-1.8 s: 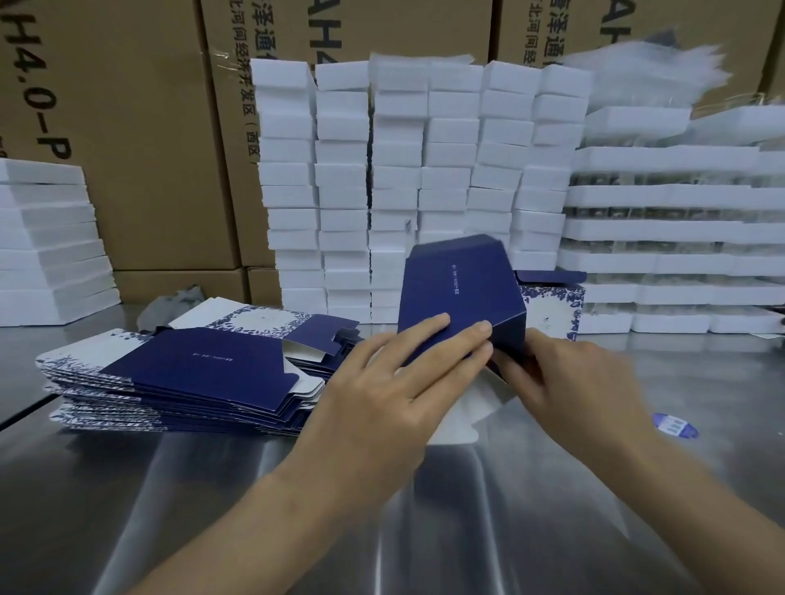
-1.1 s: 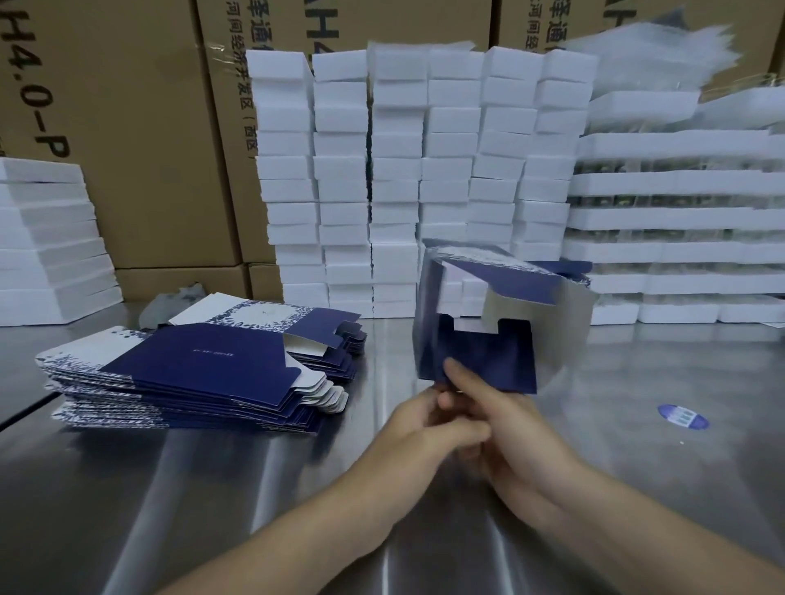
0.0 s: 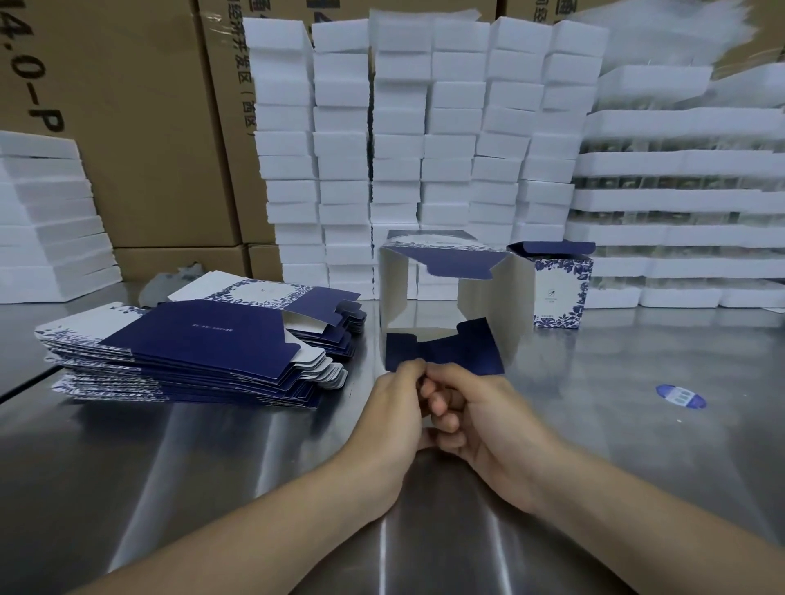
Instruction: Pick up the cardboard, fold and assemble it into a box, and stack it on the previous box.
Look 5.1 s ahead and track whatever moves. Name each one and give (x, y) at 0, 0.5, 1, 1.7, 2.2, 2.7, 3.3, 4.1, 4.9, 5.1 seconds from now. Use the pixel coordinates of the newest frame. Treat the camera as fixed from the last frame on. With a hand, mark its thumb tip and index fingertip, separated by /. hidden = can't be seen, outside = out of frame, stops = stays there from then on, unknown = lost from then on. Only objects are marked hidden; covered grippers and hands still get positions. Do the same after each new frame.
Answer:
navy and white floral cardboard box: (449, 303) (424, 297) (410, 287) (428, 308) (437, 307) (414, 303) (422, 308) (484, 287) (479, 287) (462, 291)
left hand: (422, 362)/(432, 397) (425, 358)/(440, 395) (419, 362)/(439, 404) (394, 362)/(445, 368) (386, 365)/(431, 366) (405, 355)/(437, 368) (404, 367)/(426, 370) (439, 364)/(439, 389) (435, 351)/(436, 381) (423, 353)/(427, 378)
right hand: (420, 369)/(426, 395) (423, 369)/(433, 392) (423, 368)/(433, 393) (446, 361)/(453, 383) (463, 358)/(459, 380) (443, 337)/(481, 362) (473, 313)/(489, 335) (446, 340)/(456, 382) (451, 354)/(461, 379) (436, 353)/(444, 384)

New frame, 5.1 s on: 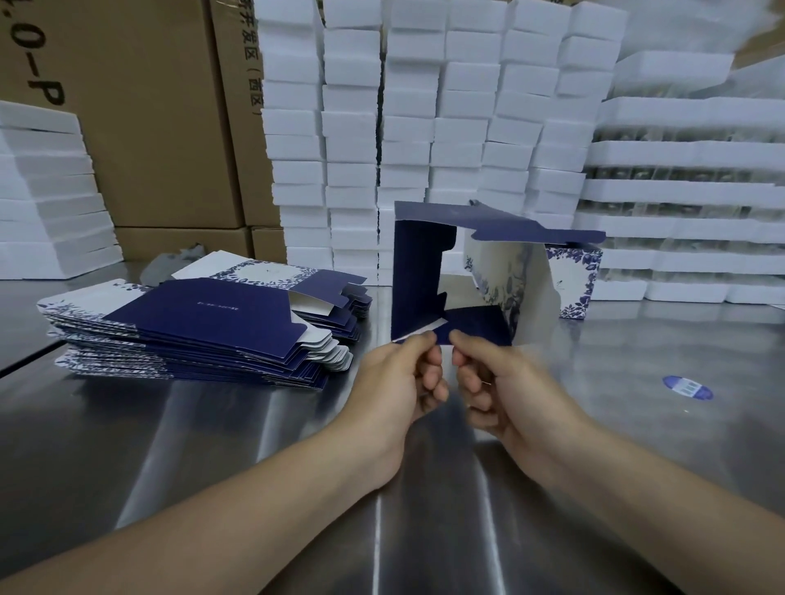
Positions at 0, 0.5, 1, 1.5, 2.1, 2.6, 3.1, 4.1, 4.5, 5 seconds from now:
navy and white floral cardboard box: (475, 274) (446, 282) (447, 275) (457, 273) (460, 322) (491, 340) (440, 293) (462, 279) (435, 274) (421, 275)
left hand: (432, 336)/(438, 361) (431, 336)/(435, 363) (448, 339)/(453, 366) (444, 339)/(445, 350) (444, 305)/(420, 268) (442, 309)/(442, 293) (406, 320)/(423, 325) (445, 327)/(440, 358) (421, 330)/(419, 352) (436, 328)/(439, 358)
right hand: (446, 336)/(455, 366) (453, 339)/(455, 366) (458, 333)/(456, 369) (487, 323)/(484, 359) (507, 315)/(522, 288) (528, 267)/(532, 276) (444, 339)/(438, 285) (454, 332)/(449, 364) (470, 326)/(470, 356) (463, 335)/(464, 365)

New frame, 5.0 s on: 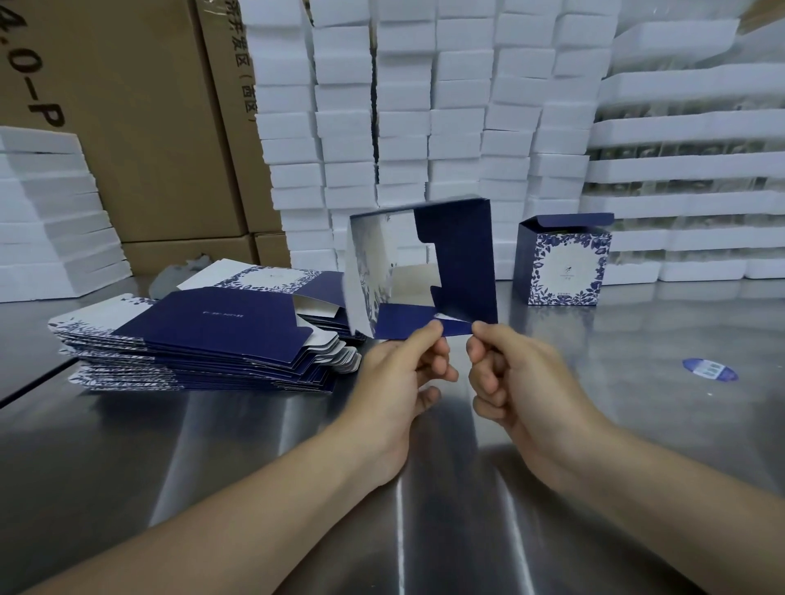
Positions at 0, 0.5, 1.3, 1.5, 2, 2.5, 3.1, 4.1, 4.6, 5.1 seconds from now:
navy and white floral cardboard box: (423, 270) (444, 259) (471, 263) (454, 251) (430, 263) (474, 292) (444, 264) (456, 292) (458, 287) (460, 263)
left hand: (442, 324)/(447, 354) (434, 326)/(440, 356) (442, 321)/(442, 361) (439, 325)/(443, 364) (418, 324)/(429, 356) (457, 363)/(388, 265) (465, 333)/(395, 250) (423, 345)/(377, 292) (434, 355)/(406, 319) (451, 328)/(452, 365)
right hand: (470, 329)/(473, 360) (472, 327)/(485, 362) (448, 335)/(453, 365) (444, 332)/(450, 370) (463, 318)/(463, 315) (536, 284)/(538, 243) (508, 310)/(477, 257) (475, 339)/(516, 295) (472, 336)/(475, 359) (447, 336)/(461, 363)

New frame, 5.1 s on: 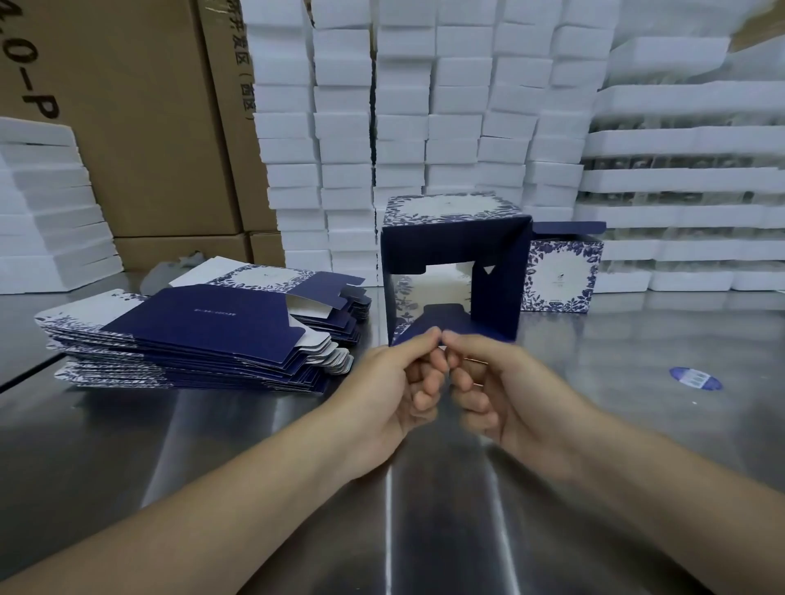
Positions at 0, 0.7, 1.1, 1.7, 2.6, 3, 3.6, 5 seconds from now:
navy and white floral cardboard box: (454, 267) (457, 262) (436, 265) (424, 275) (433, 317) (436, 318) (435, 318) (418, 282)
left hand: (444, 331)/(443, 368) (430, 328)/(425, 366) (433, 326)/(425, 362) (403, 307)/(377, 297) (430, 325)/(414, 301) (402, 309)/(413, 305) (428, 332)/(414, 299) (364, 289)/(367, 276)
right hand: (439, 339)/(451, 367) (454, 342)/(465, 365) (461, 337)/(470, 362) (455, 337)/(471, 361) (470, 313)/(476, 282) (469, 309)/(462, 299) (449, 346)/(443, 320) (459, 302)/(461, 311)

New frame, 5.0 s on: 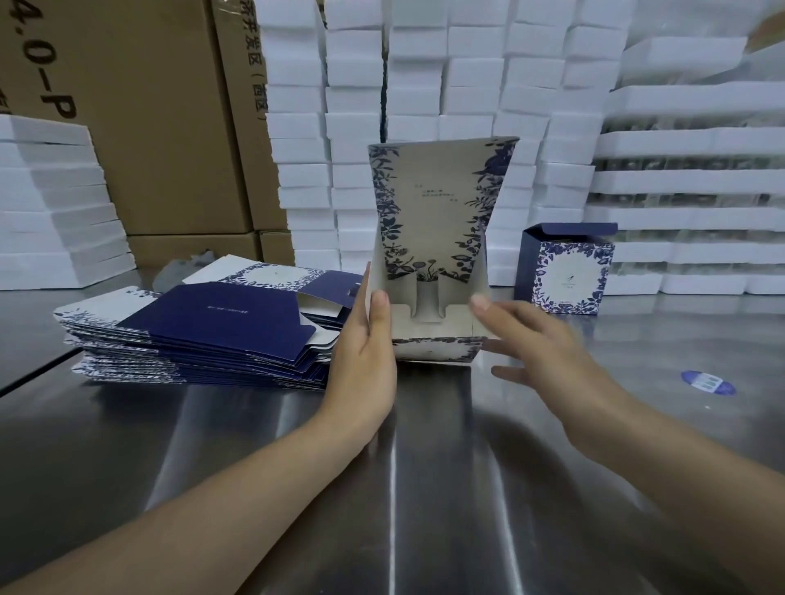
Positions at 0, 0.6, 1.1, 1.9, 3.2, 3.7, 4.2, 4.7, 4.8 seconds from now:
navy and white floral cardboard box: (429, 282) (472, 277) (531, 318) (553, 314) (453, 290) (431, 283) (480, 288) (479, 284) (462, 285)
left hand: (375, 289)/(378, 276) (429, 312)/(422, 288) (474, 343)/(481, 284) (448, 340)/(468, 272) (440, 315)/(417, 310) (413, 327)/(417, 344) (435, 322)/(438, 332) (436, 332)/(440, 366) (426, 329)/(425, 366)
right hand: (471, 302)/(471, 311) (519, 273)/(495, 268) (541, 337)/(487, 321) (517, 297)/(479, 301) (543, 286)/(508, 263) (436, 372)/(428, 379) (449, 332)/(446, 374) (447, 337)/(449, 373) (452, 332)/(451, 368)

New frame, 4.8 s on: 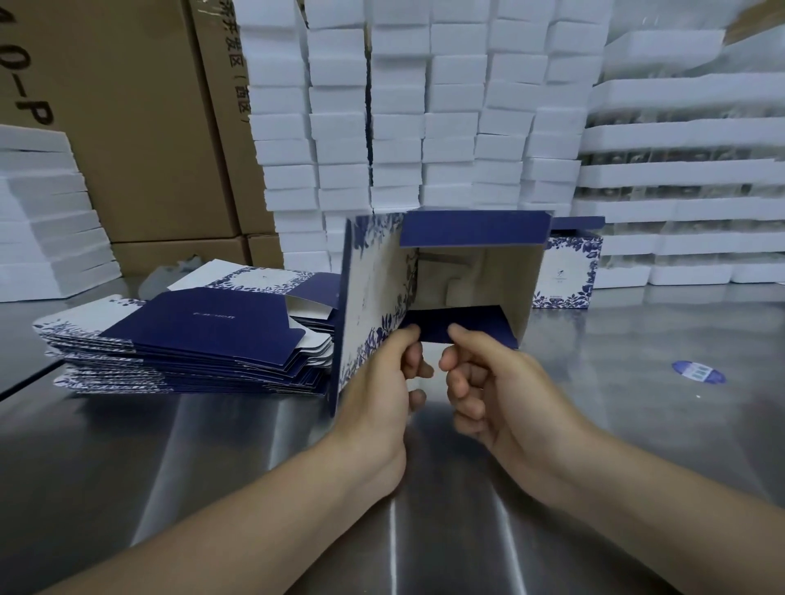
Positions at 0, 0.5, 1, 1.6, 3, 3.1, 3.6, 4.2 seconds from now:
navy and white floral cardboard box: (451, 282) (430, 272) (421, 269) (430, 273) (419, 286) (422, 285) (445, 277) (469, 294)
left hand: (417, 329)/(417, 366) (441, 326)/(446, 374) (413, 324)/(427, 363) (442, 334)/(450, 373) (414, 336)/(420, 371) (415, 335)/(423, 369) (415, 325)/(408, 337) (420, 321)/(355, 254)
right hand: (442, 330)/(443, 367) (437, 336)/(445, 373) (470, 328)/(455, 361) (448, 328)/(454, 372) (489, 284)/(482, 260) (484, 286)/(487, 265) (498, 306)/(518, 299) (476, 335)/(485, 362)

